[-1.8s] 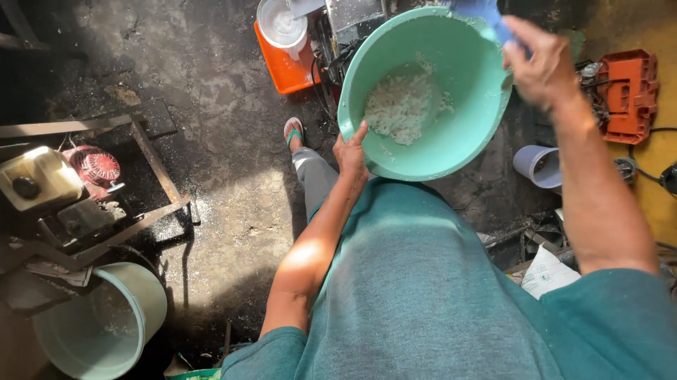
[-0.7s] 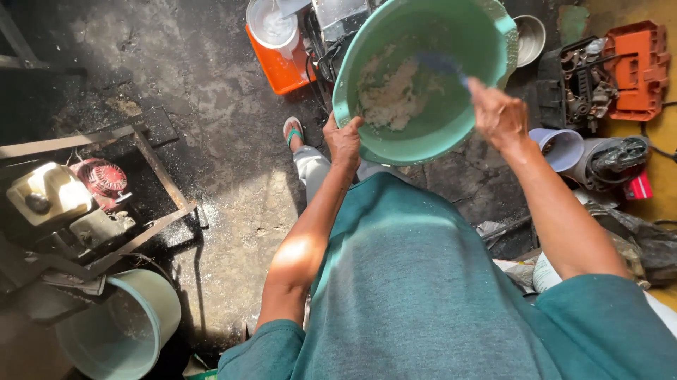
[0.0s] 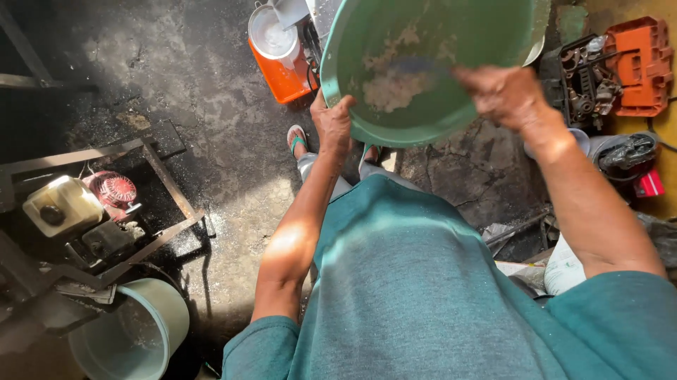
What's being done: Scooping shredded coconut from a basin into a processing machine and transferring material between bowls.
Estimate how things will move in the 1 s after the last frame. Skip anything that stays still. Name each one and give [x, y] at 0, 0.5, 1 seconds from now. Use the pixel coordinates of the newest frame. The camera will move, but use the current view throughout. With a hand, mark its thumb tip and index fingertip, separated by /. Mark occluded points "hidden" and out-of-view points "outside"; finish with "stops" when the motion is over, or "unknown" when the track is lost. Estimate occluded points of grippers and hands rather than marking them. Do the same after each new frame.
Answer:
mint green plastic basin: [432, 55] [421, 39] [412, 30]
blue plastic spoon: [423, 66] [427, 54] [433, 38]
left hand: [354, 99]/[346, 83] [341, 81]/[335, 66] [338, 73]/[334, 60]
right hand: [470, 95]/[469, 89] [518, 19]/outside [469, 56]/[491, 47]

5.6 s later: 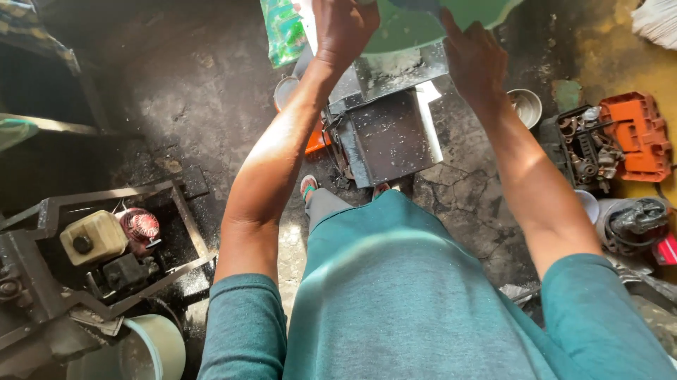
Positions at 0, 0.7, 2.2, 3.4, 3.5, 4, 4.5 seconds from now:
mint green plastic basin: hidden [316, 48] outside hidden hidden outside outside
blue plastic spoon: [425, 5] hidden [154, 370] [205, 350] [207, 356] [202, 372] [192, 372]

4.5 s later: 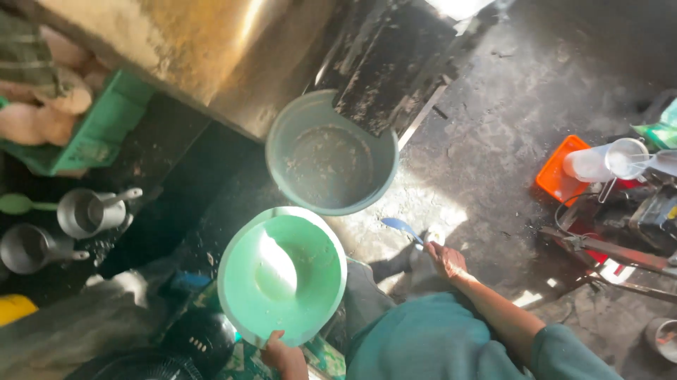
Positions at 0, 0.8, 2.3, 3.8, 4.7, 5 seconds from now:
mint green plastic basin: [281, 277] [495, 179] outside outside outside [591, 6]
blue plastic spoon: [404, 230] [616, 189] outside outside outside outside
left hand: [283, 332]/[274, 331] [448, 212]/[438, 207] outside outside [549, 27]/[524, 34] [539, 63]/[522, 63]
right hand: [427, 246]/[427, 246] [613, 214]/[611, 212] outside outside unknown

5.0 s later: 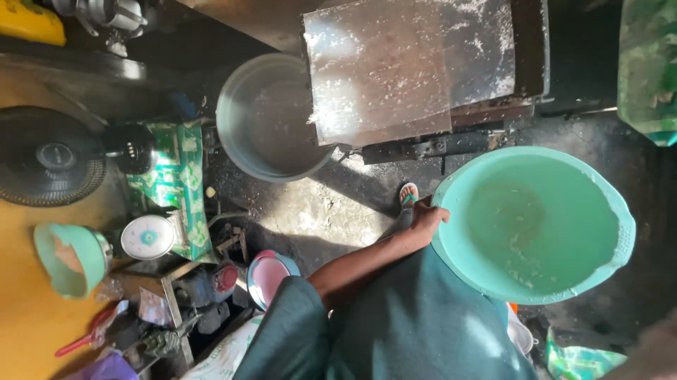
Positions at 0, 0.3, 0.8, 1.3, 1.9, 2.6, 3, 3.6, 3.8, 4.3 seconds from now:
mint green plastic basin: [532, 225] [486, 227] [418, 250] [395, 146] [367, 46] [392, 195] [360, 228] [432, 304] [471, 330] [487, 341]
blue plastic spoon: [519, 193] [515, 219] [475, 308] [457, 360] [383, 304] [396, 356] [370, 336] outside outside outside
left hand: [447, 219]/[445, 205] [417, 227]/[413, 209] [359, 255]/[357, 237] [318, 195]/[319, 176] [280, 55]/[300, 22] [317, 192]/[325, 162] [316, 211]/[316, 194] [384, 294]/[396, 257] [421, 319]/[432, 291] [440, 334]/[440, 319]
right hand: [676, 287]/outside [507, 273]/[513, 262] [445, 340]/[454, 335] [416, 361]/[428, 363] [350, 314]/[355, 308] [351, 348]/[361, 334] [337, 345]/[340, 337] outside outside outside

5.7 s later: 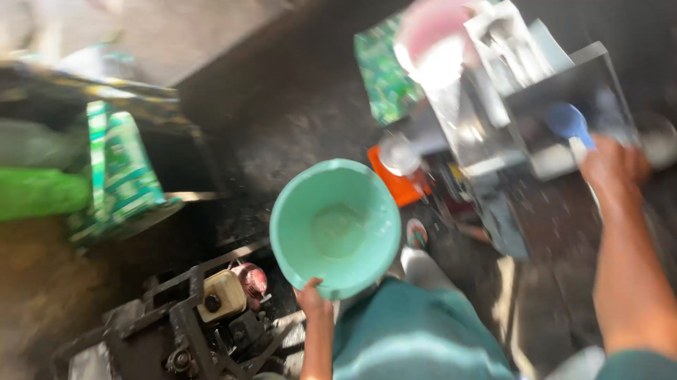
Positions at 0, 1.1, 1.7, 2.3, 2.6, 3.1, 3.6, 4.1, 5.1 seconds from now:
mint green plastic basin: [335, 229] [259, 271] [247, 257] [283, 161] [292, 128] [244, 88] [256, 51] [296, 16] outside
blue plastic spoon: [571, 129] [207, 260] [381, 227] [398, 220] [391, 223] [343, 222] [337, 152] [370, 103] [442, 81]
left hand: [323, 282]/[306, 276] [247, 315]/[240, 311] [240, 305]/[235, 307] [257, 200]/[240, 199] [261, 160]/[245, 155] [205, 106]/[199, 96] [216, 68]/[212, 57] [258, 28]/[252, 22] outside
right hand: [595, 152]/[593, 151] [230, 222]/[244, 225] [399, 225]/[397, 249] [414, 233]/[405, 248] [400, 240]/[394, 252] [324, 227]/[333, 238] [326, 167]/[331, 168] [358, 118]/[356, 124] [432, 89]/[439, 84]

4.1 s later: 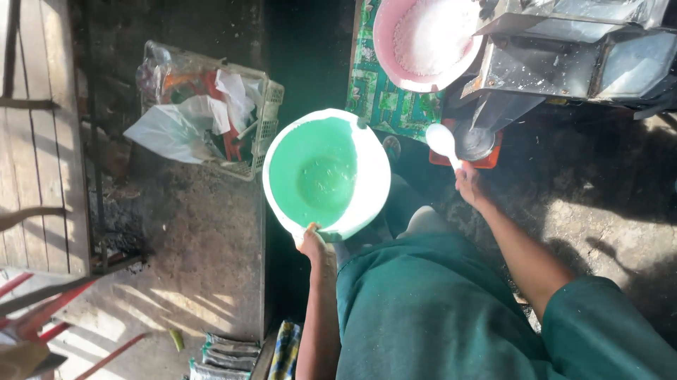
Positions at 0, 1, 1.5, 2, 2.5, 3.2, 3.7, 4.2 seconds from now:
mint green plastic basin: [326, 175] [337, 38] [338, 37] [331, 36] [307, 77] [369, 186] [410, 247] [420, 197]
blue plastic spoon: [445, 146] [446, 55] [453, 48] [451, 52] [408, 88] [434, 206] [472, 282] [486, 197]
left hand: [325, 222]/[305, 223] [322, 73]/[303, 58] [321, 76]/[302, 57] [316, 76]/[295, 64] [290, 114]/[267, 110] [331, 219]/[316, 203] [363, 254]/[359, 250] [383, 218]/[378, 215]
right hand: [459, 167]/[457, 171] [449, 71]/[447, 61] [453, 69]/[457, 50] [451, 82]/[457, 66] [395, 116]/[401, 119] [398, 231]/[400, 233] [452, 295]/[444, 296] [487, 220]/[482, 219]

